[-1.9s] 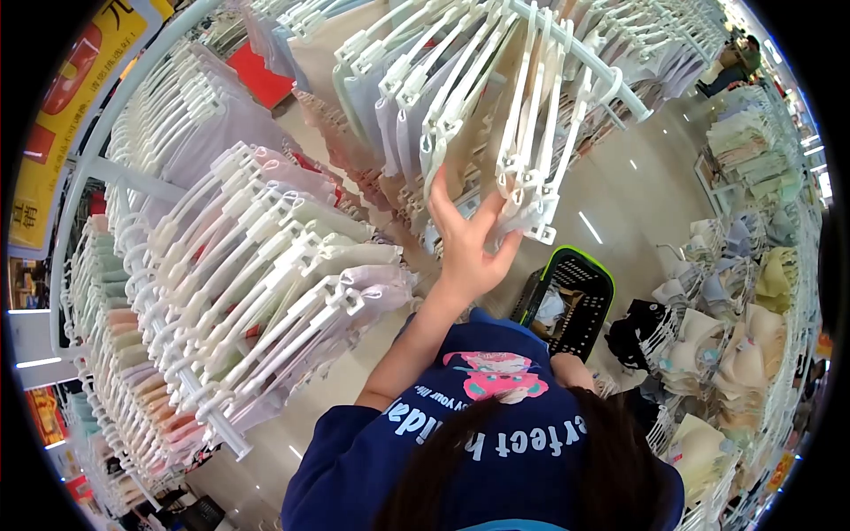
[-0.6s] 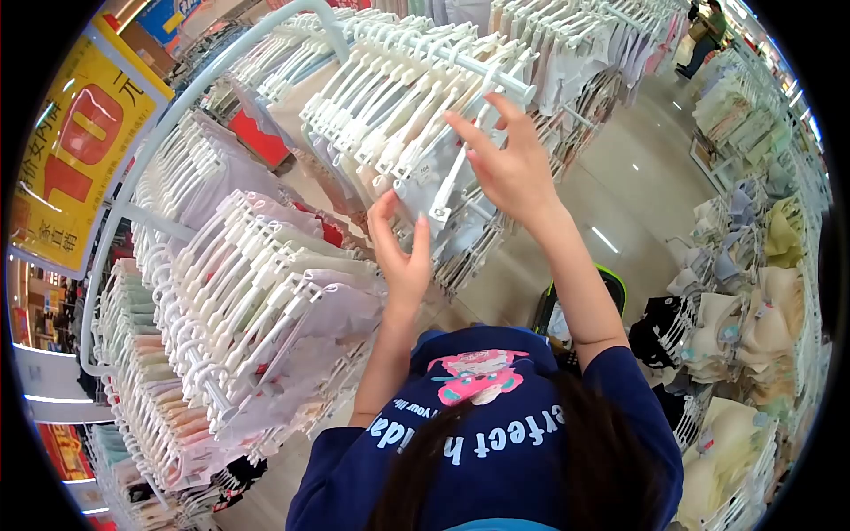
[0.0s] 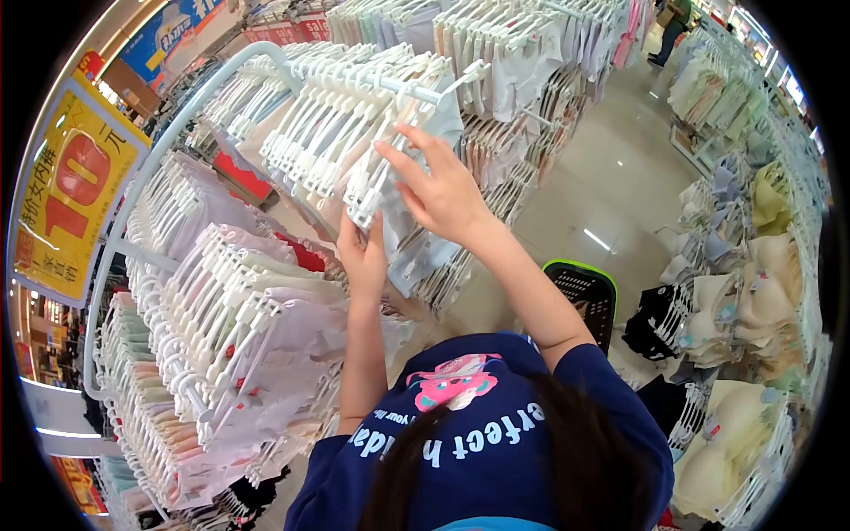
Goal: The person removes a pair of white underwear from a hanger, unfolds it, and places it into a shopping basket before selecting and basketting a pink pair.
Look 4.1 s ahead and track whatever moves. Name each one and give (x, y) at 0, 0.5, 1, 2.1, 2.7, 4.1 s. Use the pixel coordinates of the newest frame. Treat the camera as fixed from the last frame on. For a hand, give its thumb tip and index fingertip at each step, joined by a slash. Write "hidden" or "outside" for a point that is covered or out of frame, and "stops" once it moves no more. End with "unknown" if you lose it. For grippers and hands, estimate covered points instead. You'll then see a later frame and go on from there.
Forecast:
bunch of white hangers with light blue and beige underwear: (389, 157) (411, 169) (437, 177) (461, 207) (430, 189) (397, 183)
left hand: (378, 213)/(367, 191) (400, 238)/(408, 199) (360, 208)/(337, 175) (365, 203)/(336, 178) (399, 232)/(380, 209) (375, 225)/(389, 206)
right hand: (409, 181)/(383, 146) (413, 182)/(390, 159) (431, 164)/(438, 136) (457, 204)/(447, 180) (438, 208)/(412, 181) (411, 188)/(365, 162)

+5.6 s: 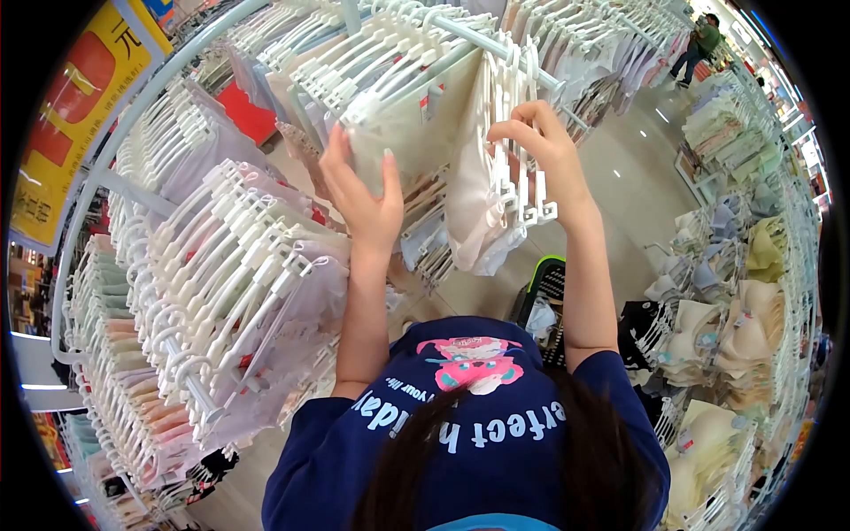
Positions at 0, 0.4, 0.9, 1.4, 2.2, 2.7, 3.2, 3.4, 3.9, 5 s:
bunch of white hangers with light blue and beige underwear: (505, 153) (505, 151) (504, 155) (488, 146) (403, 104) (411, 119) (422, 122) (447, 127) stops
left hand: (394, 155)/(339, 126) (469, 194)/(467, 152) (464, 191)/(470, 157) (442, 192)/(412, 144) (425, 187)/(366, 150) (427, 196)/(389, 159) (423, 201)/(376, 163) (424, 220)/(380, 184) (438, 340)/(428, 329) (402, 420)/(403, 421)
right hand: (511, 159)/(497, 137) (508, 157)/(494, 135) (510, 162)/(495, 137) (498, 153)/(484, 139) (432, 118)/(410, 83) (455, 132)/(442, 103) (467, 148)/(444, 117) (496, 172)/(493, 140) (508, 315)/(506, 308) (530, 328)/(530, 326)

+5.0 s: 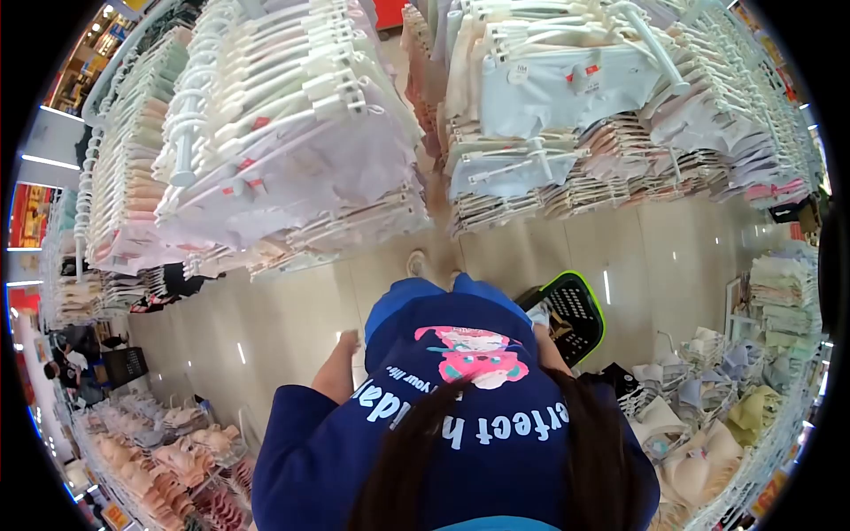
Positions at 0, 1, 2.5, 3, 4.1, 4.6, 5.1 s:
bunch of white hangers with pink underwear: (133, 247) (133, 247) (133, 247) (126, 262) (134, 294) (133, 274) (131, 271)
left hand: (359, 330)/(360, 333) (308, 328)/(309, 323) (155, 268)/(137, 263) (142, 254)/(115, 244) (118, 288)/(112, 273) (110, 262)/(119, 266) (109, 254)/(110, 254)
right hand: (523, 320)/(523, 319) (403, 293)/(406, 284) (367, 344)/(370, 338) (363, 342)/(364, 334) (142, 241)/(139, 221) (139, 255)/(136, 249) (145, 275)/(141, 271)

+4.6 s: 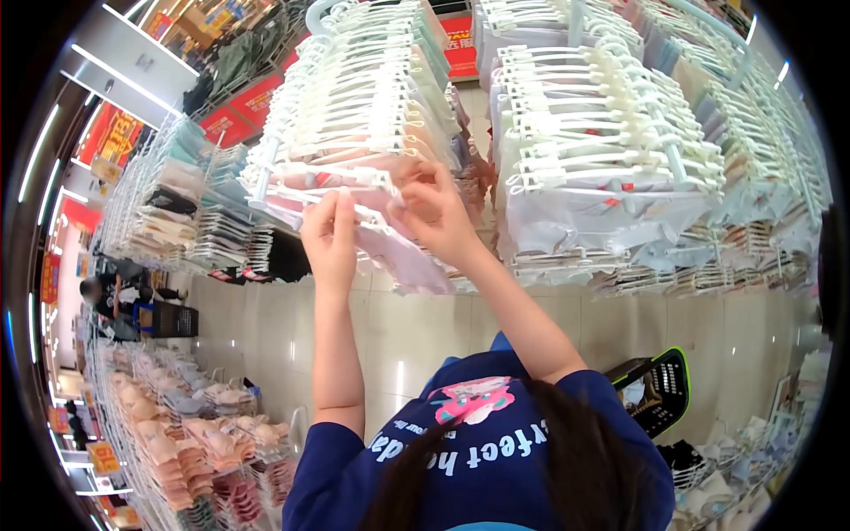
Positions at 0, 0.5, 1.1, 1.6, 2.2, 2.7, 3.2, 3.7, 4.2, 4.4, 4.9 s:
bunch of white hangers with pink underwear: (365, 232) (356, 234) (361, 222) (363, 221) (368, 227) (374, 216) (369, 206) (360, 209) stops
pale pinkish-white underwear: hidden (381, 183) (385, 177) (351, 161) (454, 255) (526, 360) (607, 399) (569, 474) (568, 414) (568, 419) (565, 411)
white plastic clip hanger: hidden (357, 152) (345, 152) (334, 136) (415, 214) (530, 308) (656, 366) (642, 418) (623, 342) (616, 349) (627, 368)
left hand: (348, 198)/(355, 212) (352, 187)/(341, 190) (355, 183)/(354, 179) (354, 184)/(353, 180) (350, 189)/(350, 185) (342, 203)/(345, 181) (359, 236)/(327, 195) (501, 460)/(560, 395) (560, 428)/(582, 394) (553, 422)/(575, 387) (519, 394)/(539, 356)
right hand: (398, 212)/(400, 203) (396, 242)/(395, 233) (393, 170)/(393, 148) (372, 137)/(370, 127) (494, 253)/(496, 242) (610, 371)/(609, 361) (705, 424)/(705, 407) (708, 439)/(697, 430) (676, 365)/(660, 358) (675, 365)/(661, 355) (683, 382)/(672, 369)

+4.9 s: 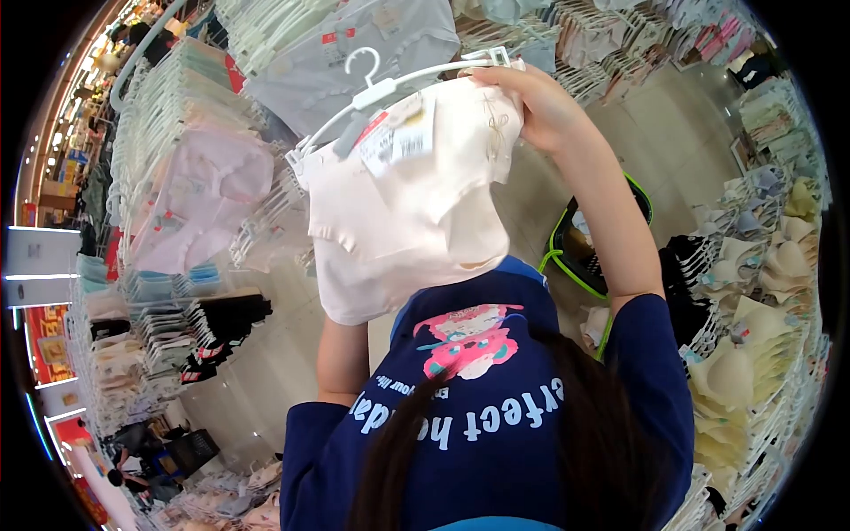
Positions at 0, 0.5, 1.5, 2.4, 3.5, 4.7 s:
pale pinkish-white underwear: (409, 202) (333, 188) (317, 142) (341, 198) (343, 211) (359, 241)
white plastic clip hanger: (375, 93) (283, 95) (323, 20) (355, 129) (253, 133) (263, 221)
left hand: (359, 221)/(374, 190) (282, 216)/(270, 174) (260, 219)/(277, 177) (238, 214)/(255, 207) (311, 198)/(320, 190) (347, 222)/(349, 218)
right hand: (475, 69)/(460, 75) (401, 46)/(389, 47) (435, 8)/(418, 11) (447, 90)/(448, 67) (259, 132)/(253, 119) (368, 232)/(365, 219)

